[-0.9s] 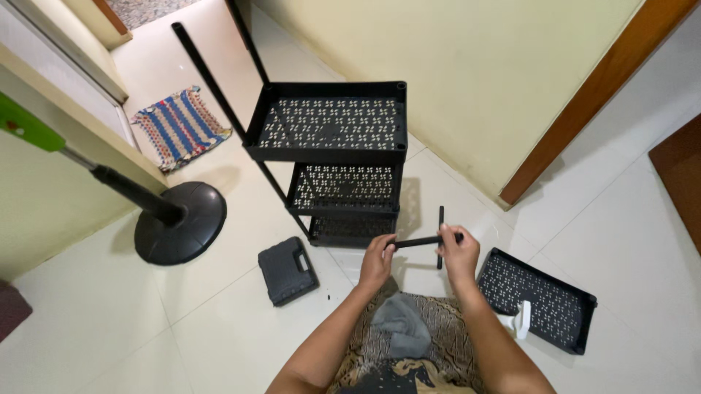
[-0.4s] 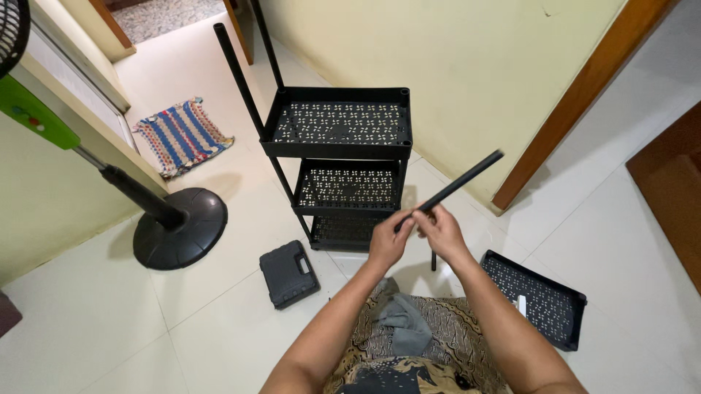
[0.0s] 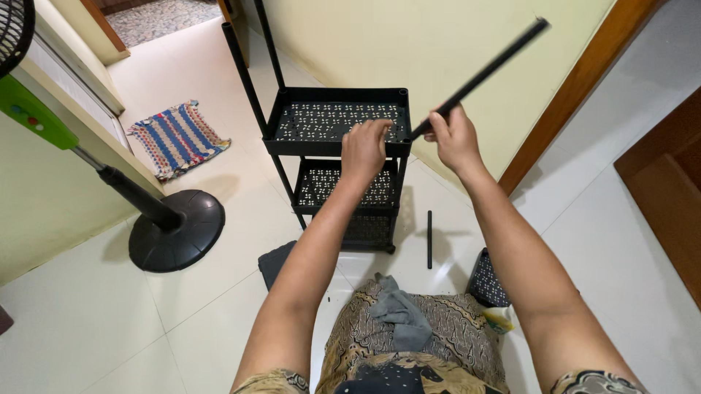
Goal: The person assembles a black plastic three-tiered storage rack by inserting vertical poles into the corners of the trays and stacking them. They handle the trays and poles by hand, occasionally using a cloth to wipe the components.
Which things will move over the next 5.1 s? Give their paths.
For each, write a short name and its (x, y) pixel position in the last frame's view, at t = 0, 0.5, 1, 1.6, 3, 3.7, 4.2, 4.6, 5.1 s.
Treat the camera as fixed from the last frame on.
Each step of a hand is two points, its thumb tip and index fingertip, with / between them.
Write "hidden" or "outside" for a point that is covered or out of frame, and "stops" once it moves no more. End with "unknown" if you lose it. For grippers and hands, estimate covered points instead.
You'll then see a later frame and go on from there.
black plastic tiered rack: (342, 162) (342, 152) (343, 151) (342, 153) (338, 145) (335, 161) (329, 157) (342, 147) (366, 151)
black plastic pole: (478, 79) (440, 58) (416, 69) (413, 74) (309, 101) (258, 105) (245, 94) (272, 84) (288, 85)
black plastic pole: (429, 240) (429, 240) (429, 240) (429, 240) (429, 240) (430, 203) (433, 205) (444, 163) (438, 57)
left hand: (391, 131)/(392, 124) (406, 146)/(401, 126) (401, 149)/(397, 138) (400, 150)/(396, 140) (331, 174)/(298, 140) (324, 206)/(313, 186) (325, 201)/(315, 183) stops
right hand: (433, 113)/(434, 113) (415, 108)/(420, 105) (404, 119)/(407, 105) (400, 127)/(404, 113) (440, 234)/(437, 231) (426, 254)/(428, 256) (424, 259)/(431, 261) (418, 223)/(425, 221) (430, 166)/(431, 159)

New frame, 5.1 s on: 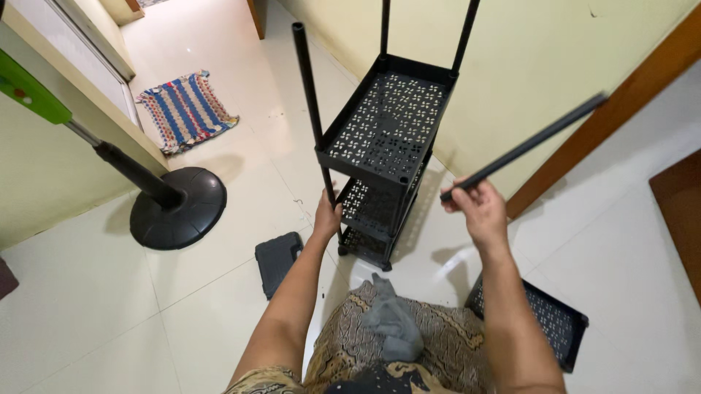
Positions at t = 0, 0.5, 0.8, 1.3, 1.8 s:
black plastic tiered rack: (383, 153) (384, 164) (384, 163) (386, 159) (398, 154)
black plastic pole: (309, 85) (308, 101) stops
black plastic pole: (524, 148) (473, 116) (450, 105) (427, 121) (412, 126)
left hand: (339, 206)/(330, 182) (388, 196)/(385, 175) (407, 195)/(396, 175) (405, 196)/(397, 179) (400, 189)/(385, 176)
right hand: (455, 191)/(457, 183) (415, 171)/(415, 165) (412, 175)/(412, 165) (408, 183)/(411, 173) (394, 185)/(400, 170)

